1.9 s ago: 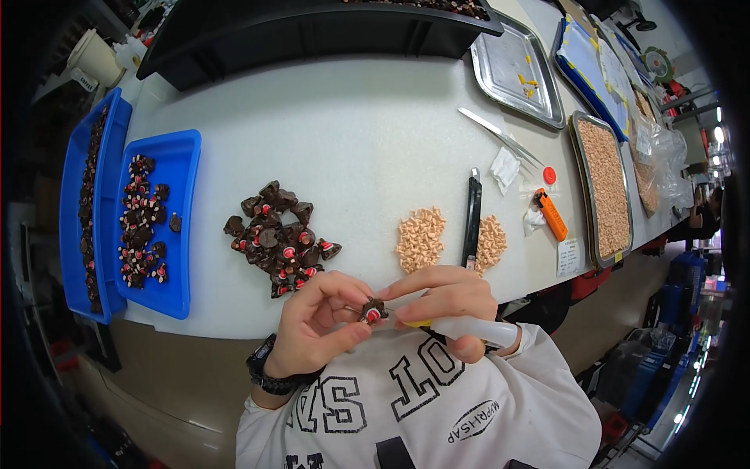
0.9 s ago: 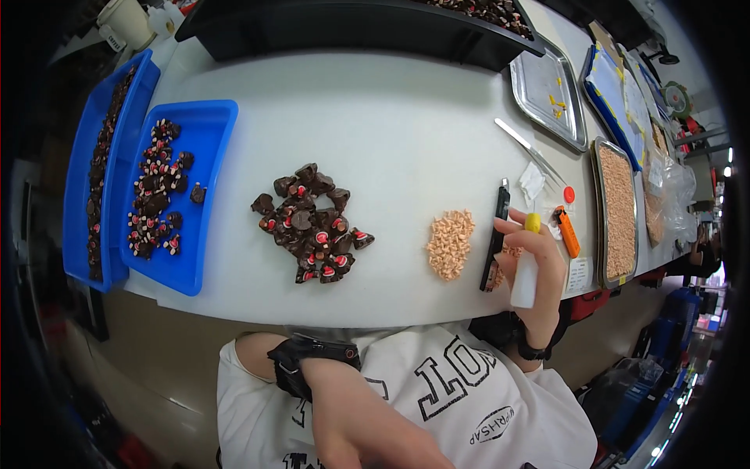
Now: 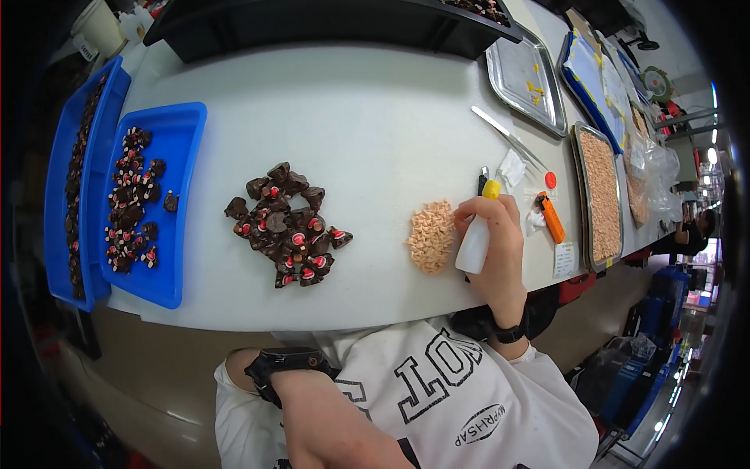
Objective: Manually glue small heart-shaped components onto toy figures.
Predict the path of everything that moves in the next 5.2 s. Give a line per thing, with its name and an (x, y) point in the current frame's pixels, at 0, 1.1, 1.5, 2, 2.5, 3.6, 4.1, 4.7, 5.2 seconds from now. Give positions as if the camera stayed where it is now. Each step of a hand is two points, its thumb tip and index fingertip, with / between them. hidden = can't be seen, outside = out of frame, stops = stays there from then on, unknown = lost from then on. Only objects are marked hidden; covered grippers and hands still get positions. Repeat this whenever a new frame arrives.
glue bottle with yellow cap: (477, 234) (510, 293) (442, 317) (463, 309) (442, 295) (553, 280) (541, 306) (440, 306) (443, 309)
brown toy figure with red mouth: hidden (405, 333) (397, 340) (374, 293) (371, 287) (377, 308) (394, 317) (399, 318) (396, 351)
left hand: outside (400, 357)/(414, 289) (388, 363)/(403, 279) (385, 326)/(385, 272) (379, 298)/(369, 292) (379, 313)/(371, 298) (391, 324)/(400, 282) (404, 336)/(403, 269) (388, 367)/(398, 282)
right hand: (467, 224)/(469, 211) (458, 280)/(478, 282) (410, 313)/(409, 301) (410, 307)/(428, 307) (382, 308)/(412, 282) (516, 269)/(542, 265) (499, 277)/(527, 280) (411, 314)/(415, 309) (405, 316)/(403, 310)

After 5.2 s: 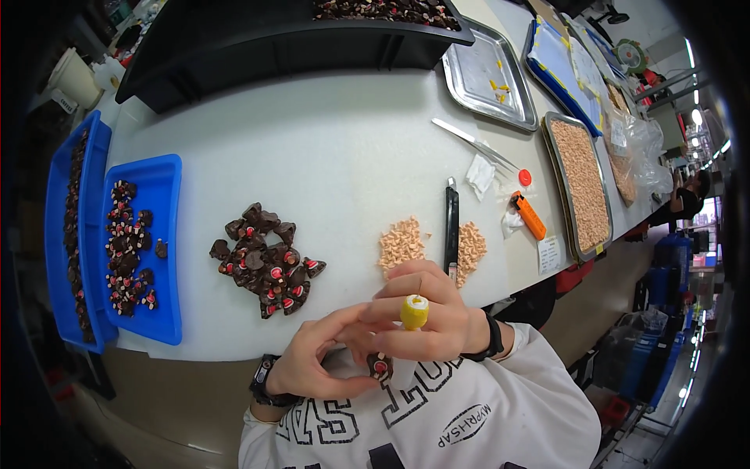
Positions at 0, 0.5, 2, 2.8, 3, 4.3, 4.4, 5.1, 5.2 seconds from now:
glue bottle with yellow cap: (414, 326) (425, 328) (420, 329) (459, 335) (473, 332) (492, 321) (493, 318) (481, 316) (491, 319)
brown toy figure with red mouth: (380, 366) (385, 371) (357, 323) (356, 336) (354, 327) hidden hidden hidden hidden
brown toy figure with red mouth: hidden hidden hidden hidden (268, 313) (268, 313) (268, 313) (264, 298) (250, 318)
left hand: (375, 382)/(374, 302) (377, 384)/(375, 297) (355, 329)/(351, 317) (365, 343)/(360, 319) (366, 335)/(359, 313) (194, 316)/(164, 297) (209, 320)/(178, 300) (275, 293)/(258, 283) (266, 308)/(227, 289)
right hand: (380, 335)/(372, 331) (382, 335)/(399, 337) (372, 336)/(393, 327) (403, 383)/(419, 326) (458, 387)/(444, 306) (466, 331)/(461, 294) (463, 329)/(461, 293) (453, 329)/(454, 278) (473, 342)/(465, 278)

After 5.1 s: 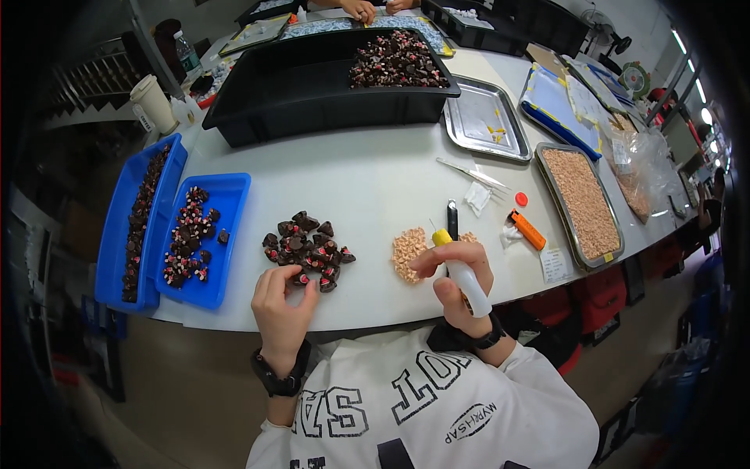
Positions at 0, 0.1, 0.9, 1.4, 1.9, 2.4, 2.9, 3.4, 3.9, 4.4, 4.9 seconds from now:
glue bottle with yellow cap: (464, 278) (471, 277) (445, 293) (439, 288) (438, 290) (477, 260) (449, 248) (400, 303) (398, 299) (412, 303) (406, 302)
brown toy figure with red mouth: (300, 279) (286, 284) (370, 293) (372, 297) (370, 294) (370, 293) (370, 299) (379, 313) (376, 311) (363, 294) (370, 297)
left hand: (310, 283)/(298, 270) (300, 285)/(273, 264) (364, 303)/(360, 273) (364, 307)/(367, 281) (364, 305)/(364, 281) (363, 304)/(363, 281) (365, 311)/(364, 283) (378, 324)/(385, 299) (380, 326)/(388, 301) (365, 307)/(362, 280) (374, 311)/(355, 277)
right hand: (439, 283)/(441, 249) (454, 291)/(449, 247) (465, 310)/(403, 279) (451, 292)/(395, 284) (439, 291)/(397, 288) (465, 254)/(456, 229) (445, 253)/(443, 233) (384, 306)/(380, 287) (381, 305)/(379, 288) (386, 305)/(393, 288) (383, 307)/(388, 291)

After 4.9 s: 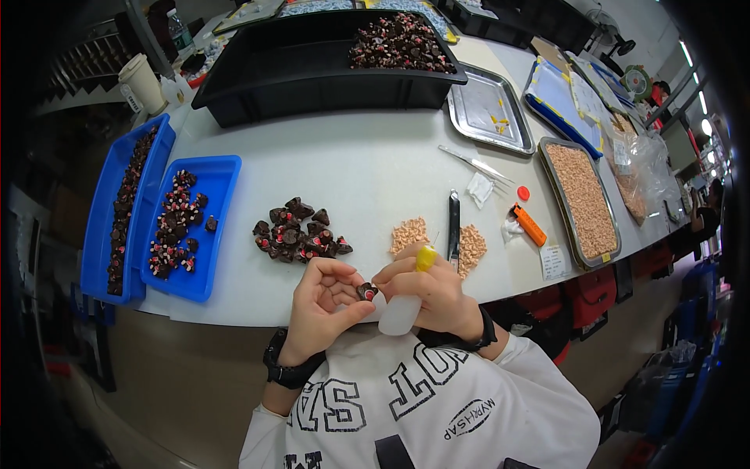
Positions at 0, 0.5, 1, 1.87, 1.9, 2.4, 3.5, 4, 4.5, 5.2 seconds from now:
glue bottle with yellow cap: (405, 299) (437, 310) (503, 260) (398, 287) (397, 287) (407, 279) (396, 291) (404, 286) (449, 304) (430, 301)
brown toy figure with red mouth: (367, 292) (353, 286) (362, 291) (371, 307) (370, 307) (349, 287) (356, 292) (361, 299) (242, 296) hidden
left hand: (371, 306)/(351, 270) (365, 300)/(360, 265) (368, 304)/(370, 275) (378, 324)/(385, 291) (379, 324)/(385, 291) (350, 301)/(337, 271) (370, 299)/(353, 292) (372, 302)/(359, 293) (261, 302)/(245, 277) (322, 284)/(319, 270)
right hand: (381, 303)/(388, 288) (418, 294)/(423, 285) (490, 254)/(501, 247) (380, 283)/(387, 272) (380, 284)/(386, 272) (407, 281)/(398, 264) (371, 306)/(377, 283) (373, 295)/(389, 275) (414, 331)/(409, 273) (388, 316)/(387, 281)

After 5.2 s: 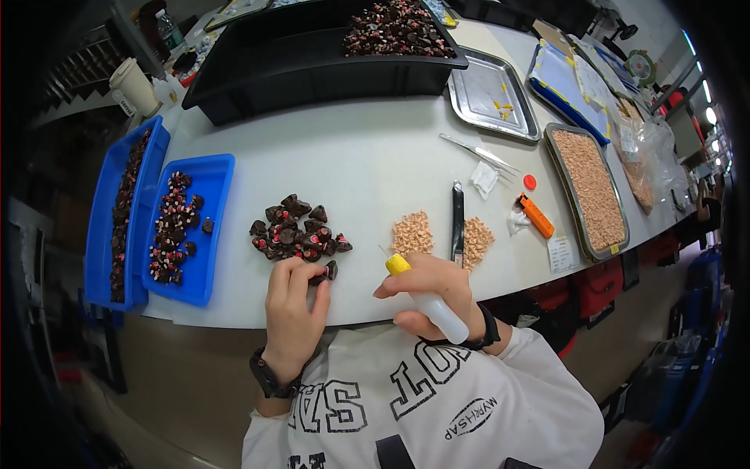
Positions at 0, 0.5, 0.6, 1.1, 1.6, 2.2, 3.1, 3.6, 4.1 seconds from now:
glue bottle with yellow cap: (431, 304) (400, 311) (396, 314) (399, 317) (422, 300) (420, 304) (416, 303) (420, 306) (426, 290)
brown toy figure with red mouth: (318, 277) (344, 296) (344, 302) (345, 296) (339, 293) (348, 304) stops
left hand: (322, 284)/(318, 270) (349, 307)/(337, 284) (348, 312)/(334, 284) (336, 303)/(339, 284) (341, 307)/(336, 277) (347, 321)/(339, 292) (351, 325)/(341, 295) (346, 321)/(338, 293) (348, 319)/(342, 289)
right hand: (389, 319)/(386, 283) (368, 316)/(360, 292) (370, 317)/(357, 295) (366, 326)/(356, 302) (398, 337)/(373, 285) (420, 315)/(377, 298) (411, 311)/(374, 303) (416, 309)/(378, 305) (402, 295)/(393, 262)

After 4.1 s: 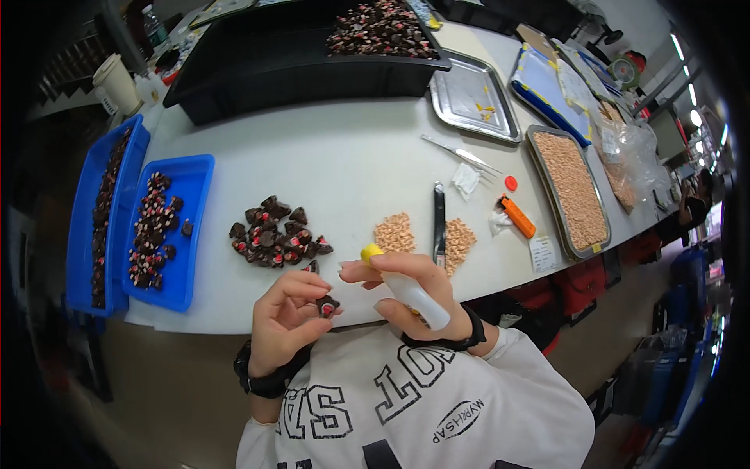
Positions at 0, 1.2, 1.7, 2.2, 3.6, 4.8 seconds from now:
glue bottle with yellow cap: (409, 292) (405, 306) (366, 305) (389, 305) (377, 306) (369, 302)
small crumpled white tissue: (500, 219) (343, 313) (335, 310) (337, 304) (333, 319) (332, 319)
left hand: (330, 323)/(323, 293) (324, 329)/(312, 294) (322, 322)/(304, 294) (318, 323)/(300, 297) (332, 331)/(308, 296) (333, 330)/(300, 296)
right hand: (385, 297)/(375, 265) (373, 325)/(385, 309) (350, 322)/(341, 298) (362, 323)/(359, 300) (352, 330)/(348, 299) (344, 323)/(343, 291)

